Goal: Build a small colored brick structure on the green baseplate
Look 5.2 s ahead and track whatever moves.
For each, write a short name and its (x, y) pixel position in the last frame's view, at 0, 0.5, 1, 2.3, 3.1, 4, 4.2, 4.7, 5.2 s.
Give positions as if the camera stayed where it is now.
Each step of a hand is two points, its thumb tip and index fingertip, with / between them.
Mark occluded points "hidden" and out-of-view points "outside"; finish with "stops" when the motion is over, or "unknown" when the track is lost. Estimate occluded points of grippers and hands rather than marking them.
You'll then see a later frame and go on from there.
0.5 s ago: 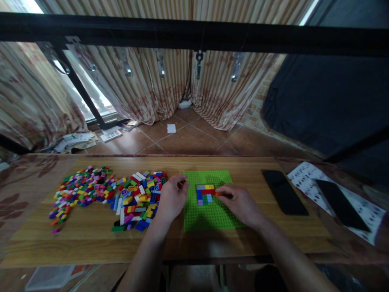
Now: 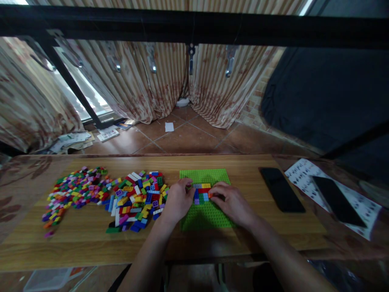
left hand: (192, 188)/(194, 184) (194, 191)/(195, 185) (195, 191)/(195, 185) (179, 178)/(183, 174) (132, 169)/(133, 167) (127, 173)/(127, 169) stops
right hand: (211, 197)/(208, 198) (212, 195)/(210, 191) (211, 195)/(211, 188) (214, 178)/(214, 182) (177, 213)/(173, 215) (172, 209)/(164, 207) (171, 208)/(167, 208) (169, 208)/(169, 209) (169, 210)/(166, 209)

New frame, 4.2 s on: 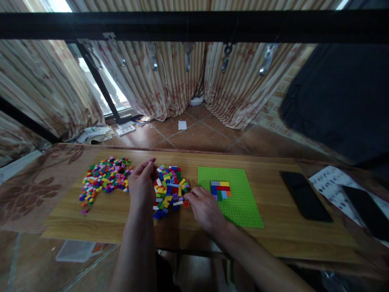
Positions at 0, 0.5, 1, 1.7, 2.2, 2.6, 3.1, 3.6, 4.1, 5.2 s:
green rectangular brick: hidden hidden hidden hidden hidden (228, 199) (224, 198) (221, 194) stops
red-orange square brick: (186, 203) (186, 203) (186, 203) (182, 211) stops
left hand: (156, 163)/(154, 159) (155, 163)/(154, 160) (156, 164)/(155, 161) (156, 163)/(155, 161) (189, 173)/(189, 170) (211, 188)/(216, 184) (214, 197)/(220, 188) (214, 198)/(220, 189) (212, 197)/(218, 188) (220, 198)/(215, 176)
right hand: (189, 201)/(185, 201) (187, 200)/(187, 202) (188, 202)/(184, 201) (184, 204)/(183, 206) (211, 195)/(206, 197) (230, 199)/(227, 203) (227, 198)/(226, 202) (227, 198)/(228, 202) (224, 196)/(227, 198) (249, 174)/(248, 181)

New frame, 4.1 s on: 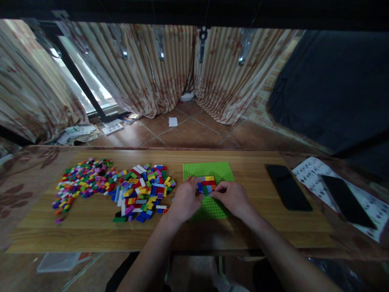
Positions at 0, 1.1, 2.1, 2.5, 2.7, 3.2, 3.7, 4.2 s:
red-orange square brick: (165, 212) (165, 212) (165, 212) (165, 212) (165, 212) (167, 210) (170, 209) (173, 207)
left hand: (199, 195)/(204, 186) (207, 196)/(202, 174) (208, 197)/(208, 172) (157, 161)/(154, 156) (150, 161)/(148, 157) (150, 162)/(147, 160) (152, 163)/(148, 160) (130, 164)/(127, 161)
right hand: (211, 193)/(214, 195) (235, 170)/(234, 177) (219, 180)/(216, 184) (208, 185)/(205, 188) (200, 191)/(197, 195) (169, 220)/(162, 218) (167, 221)/(164, 221) (173, 208)/(170, 207)

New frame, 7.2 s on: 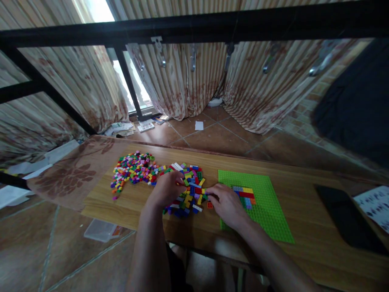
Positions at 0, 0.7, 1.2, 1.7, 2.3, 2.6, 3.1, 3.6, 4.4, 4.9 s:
green square brick: (207, 197) (207, 198) (207, 192) (211, 185) (212, 186) (211, 184) (204, 182) (211, 192) (220, 192) (248, 199)
left hand: (184, 189)/(186, 181) (189, 193)/(191, 184) (192, 186)/(196, 177) (210, 190)/(215, 189) (212, 191)/(216, 192) (214, 192)/(213, 186) (208, 190)/(208, 186) (215, 199)/(214, 199) (218, 193)/(217, 196) (237, 193)/(240, 195)
right hand: (209, 195)/(204, 195) (204, 201)/(203, 199) (208, 195)/(207, 189) (216, 187)/(213, 185) (214, 187)/(213, 189) (211, 191)/(210, 192) (210, 195)/(206, 188) (214, 196)/(207, 189) (219, 197)/(217, 190) (250, 205)/(247, 197)

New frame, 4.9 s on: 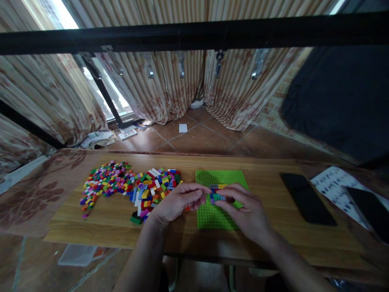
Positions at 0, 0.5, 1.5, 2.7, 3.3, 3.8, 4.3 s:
green square brick: (215, 197) (232, 202) stops
left hand: (205, 192)/(211, 194) (218, 190)/(219, 190) (220, 197)/(222, 194) (226, 198)/(219, 191) (225, 197)/(215, 182) (219, 185)/(210, 176) (209, 181)/(208, 176)
right hand: (219, 202)/(216, 195) (234, 205)/(232, 202) (232, 204)/(229, 199) (232, 203)/(230, 204) (236, 202)/(231, 202) (246, 189)/(240, 189) (231, 201)/(223, 184)

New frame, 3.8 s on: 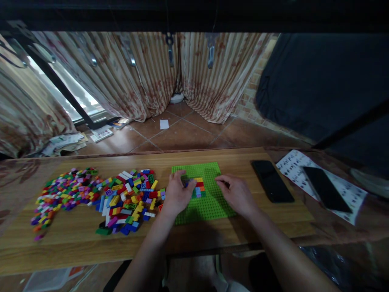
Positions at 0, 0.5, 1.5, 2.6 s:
left hand: (193, 181)/(186, 173) (183, 178)/(182, 173) (188, 190)/(189, 180) (180, 179)/(179, 176)
right hand: (219, 181)/(214, 182) (205, 195)/(197, 179) (229, 189)/(227, 179) (189, 200)/(193, 181)

